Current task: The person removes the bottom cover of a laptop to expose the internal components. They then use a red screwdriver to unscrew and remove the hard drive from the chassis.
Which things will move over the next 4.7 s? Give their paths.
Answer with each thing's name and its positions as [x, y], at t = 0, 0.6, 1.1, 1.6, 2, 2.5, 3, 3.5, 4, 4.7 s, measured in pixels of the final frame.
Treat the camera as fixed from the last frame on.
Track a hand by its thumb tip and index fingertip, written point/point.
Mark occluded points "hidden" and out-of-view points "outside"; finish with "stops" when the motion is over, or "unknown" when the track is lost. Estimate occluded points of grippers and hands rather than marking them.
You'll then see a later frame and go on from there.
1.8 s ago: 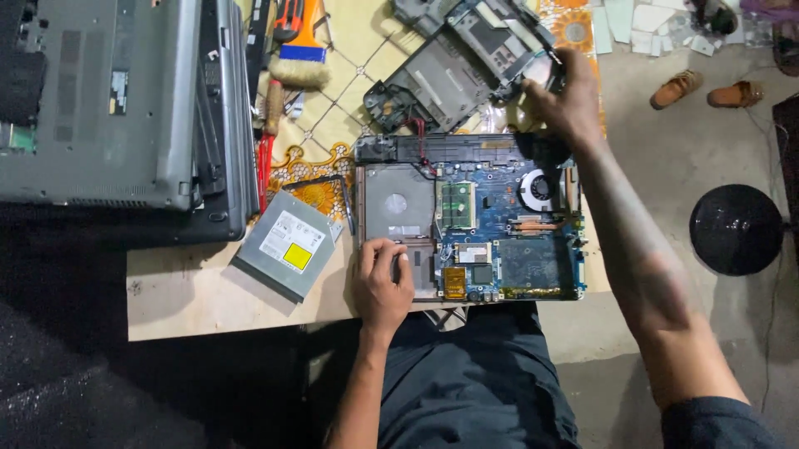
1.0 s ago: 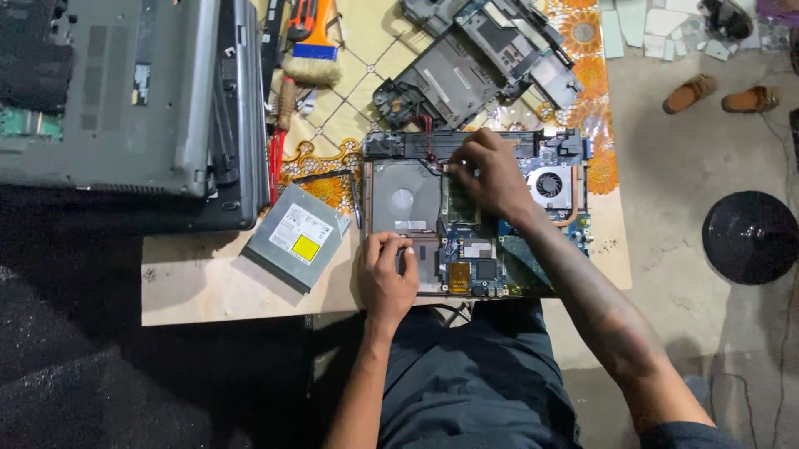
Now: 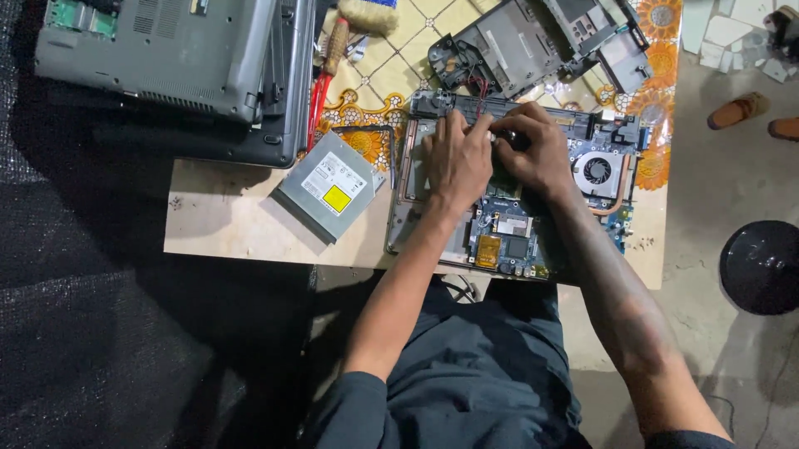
left hand: [485, 133]/[489, 122] [488, 130]/[487, 130] [487, 130]/[484, 134] [488, 132]/[485, 133] [491, 123]/[486, 128] [494, 123]/[489, 142] [496, 129]/[489, 134] [492, 129]/[489, 134] [456, 181]/[451, 174] [423, 251]/[398, 216]
right hand: [496, 142]/[493, 129] [494, 143]/[494, 130] [495, 143]/[495, 130] [496, 143]/[496, 131] [496, 138]/[497, 125] [498, 135]/[497, 125] [503, 139]/[499, 125] [505, 137]/[498, 124] [514, 122]/[506, 113] [454, 129]/[450, 117]

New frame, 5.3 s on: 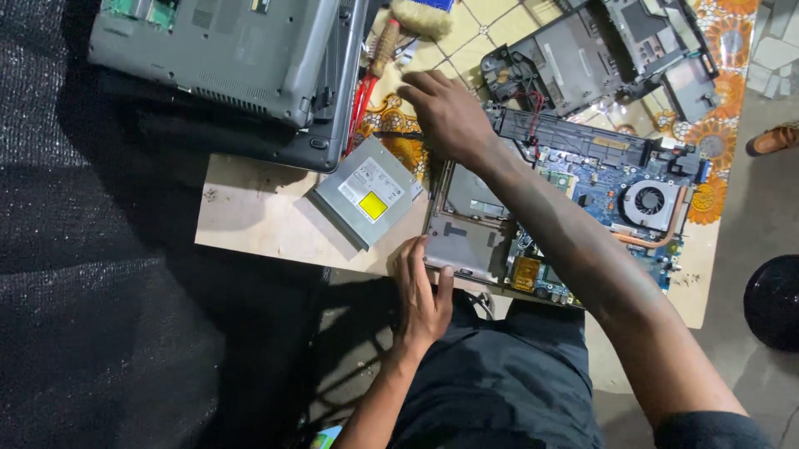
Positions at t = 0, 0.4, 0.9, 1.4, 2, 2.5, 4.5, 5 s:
red screwdriver with tan grip: [376, 72] [376, 72] [414, 77] [569, 98] [736, 286] [731, 288] [652, 249] [673, 260]
left hand: [447, 267]/[429, 239] [450, 269]/[432, 239] [455, 270]/[434, 239] [456, 267]/[432, 238] [471, 273]/[442, 236] [481, 282]/[448, 243] unknown
right hand: [417, 108]/[395, 85] [393, 123]/[361, 75] [405, 100]/[393, 77] [556, 129]/[552, 101] [672, 272]/[692, 273] [663, 268]/[690, 291] [633, 272]/[655, 227] [669, 283]/[721, 272]

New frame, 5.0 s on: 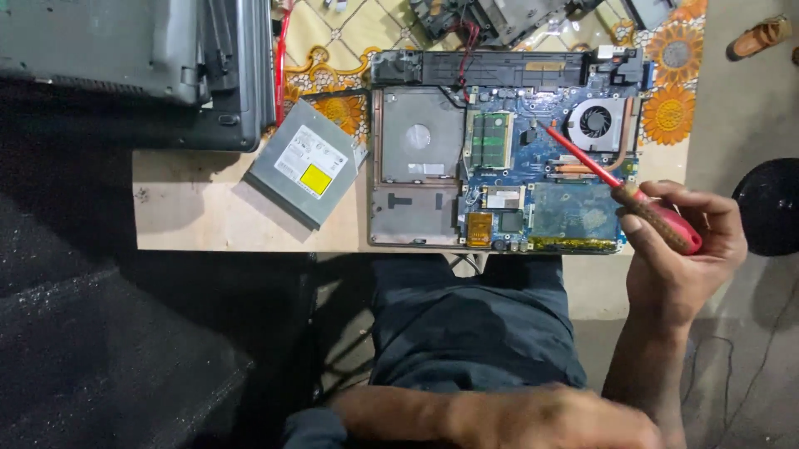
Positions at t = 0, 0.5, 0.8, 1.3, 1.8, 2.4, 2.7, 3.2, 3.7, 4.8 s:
red screwdriver with tan grip: [624, 195] [620, 202] [614, 197] [609, 200] [629, 218] [682, 224] [681, 220] [689, 205] [670, 207] [634, 189]
left hand: outside [470, 243]/[456, 235] [473, 242]/[457, 221] [467, 230]/[462, 219] [468, 233]/[458, 224] [467, 234]/[459, 221] [468, 234]/[459, 220] [556, 221]/[560, 196] [569, 215]/[568, 191] [588, 198]/[618, 179]
right hand: [625, 219]/[678, 200] [627, 226]/[675, 206] [630, 207]/[654, 194] [644, 190]/[681, 179] [656, 194]/[700, 190] [718, 202]/[743, 201] [713, 202]/[754, 202] [686, 183]/outside [659, 187]/[768, 200] [636, 208]/[674, 166]

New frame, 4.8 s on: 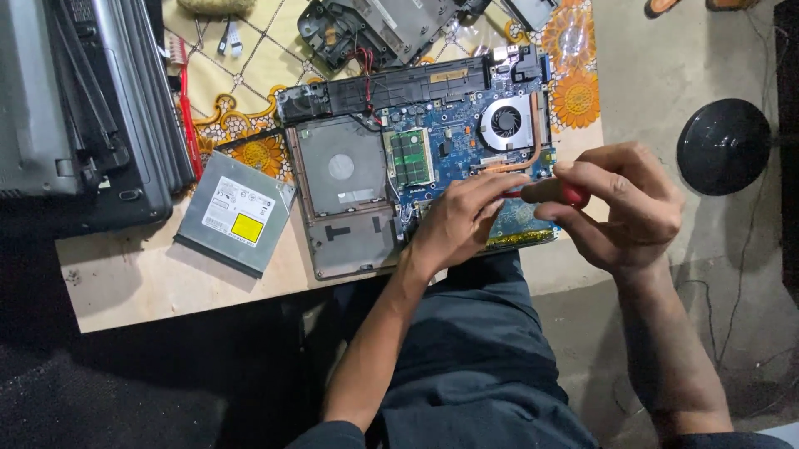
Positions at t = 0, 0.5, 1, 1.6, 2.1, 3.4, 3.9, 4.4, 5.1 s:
red screwdriver with tan grip: [534, 192] [537, 202] [535, 198] [534, 196] [542, 206] [528, 195] [519, 193] [543, 180] [571, 200]
left hand: [507, 200]/[530, 178] [506, 202]/[529, 191] [502, 204]/[523, 189] [508, 202]/[521, 188] [510, 204]/[525, 194] [497, 202]/[518, 195] [497, 201]/[507, 205] [506, 199]/[519, 176] [355, 267]/[306, 242]
right hand: [540, 210]/[564, 165] [579, 203]/[543, 209] [543, 214]/[545, 185] [581, 190]/[538, 215] [562, 231]/[532, 186] [551, 213]/[549, 210] [535, 211]/[534, 212] [528, 174]/[569, 143] [543, 190]/[560, 186]

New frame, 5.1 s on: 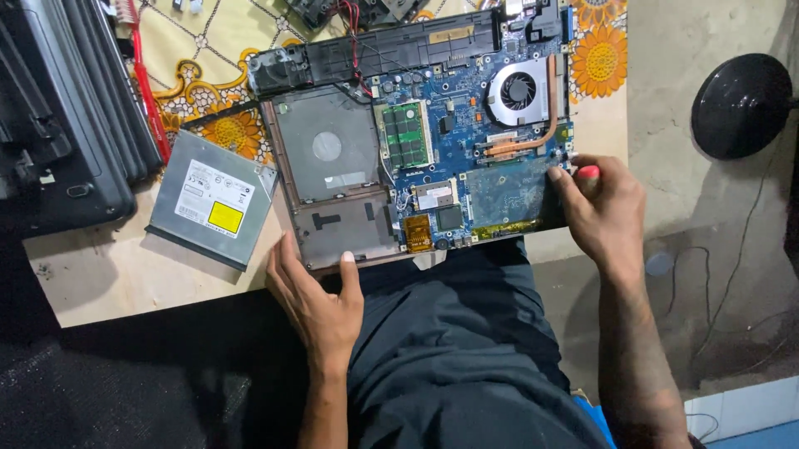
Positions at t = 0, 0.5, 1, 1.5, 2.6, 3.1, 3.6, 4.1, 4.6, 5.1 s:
red screwdriver with tan grip: [587, 181] [594, 179] [585, 196] [543, 181] [490, 189] [497, 182] [506, 175] [507, 174] [497, 180] [494, 166]
left hand: [344, 259]/[288, 233] [356, 263]/[301, 234] [420, 221]/[421, 198] [472, 190]/[485, 162] [468, 185]/[490, 176] [468, 183]/[495, 166] [497, 185]/[488, 176] [482, 182]/[492, 167] [478, 181]/[480, 161] [478, 179]/[472, 182]
right hand: [555, 170]/[575, 164] [565, 162]/[575, 157] [619, 206]/[691, 171] [562, 198]/[616, 173] [518, 195]/[486, 177] [493, 210]/[504, 138] [541, 186]/[499, 183] [484, 189]/[506, 138] [493, 200]/[499, 136] [467, 176]/[472, 164]

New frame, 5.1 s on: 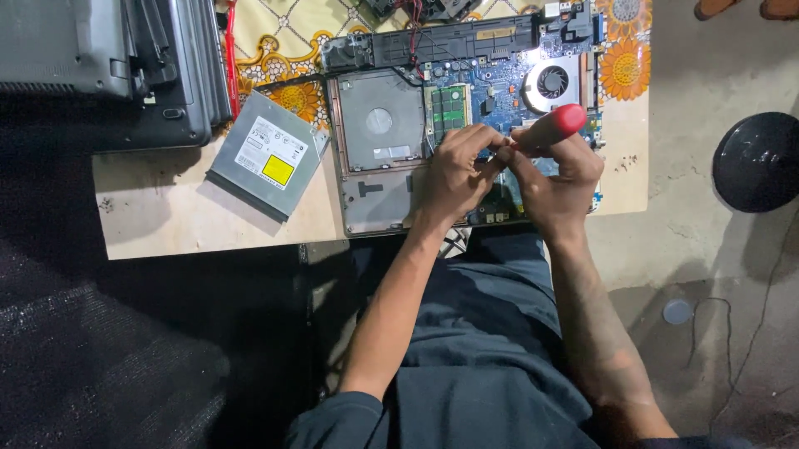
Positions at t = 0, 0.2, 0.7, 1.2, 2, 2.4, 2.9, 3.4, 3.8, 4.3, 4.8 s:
red screwdriver with tan grip: [531, 137] [531, 135] [539, 138] [535, 137] [544, 136] [544, 133] [531, 139] [552, 135] [552, 131] [612, 126] [578, 133]
left hand: [515, 150]/[508, 155] [511, 154]/[507, 156] [512, 146]/[497, 160] [508, 154]/[496, 161] [502, 162]/[499, 154] [502, 161]/[500, 153] [500, 154]/[499, 155] [499, 160]/[496, 155] [501, 155]/[493, 160] [441, 151]/[439, 139] [269, 205]/[263, 199]
right hand: [505, 146]/[511, 133] [505, 145]/[510, 131] [508, 141]/[512, 141] [503, 150]/[510, 143] [506, 148]/[512, 136] [510, 142]/[517, 136] [500, 148]/[508, 146] [519, 147]/[538, 108] [517, 140]/[522, 128] [567, 131]/[572, 124] [537, 141]/[545, 130]

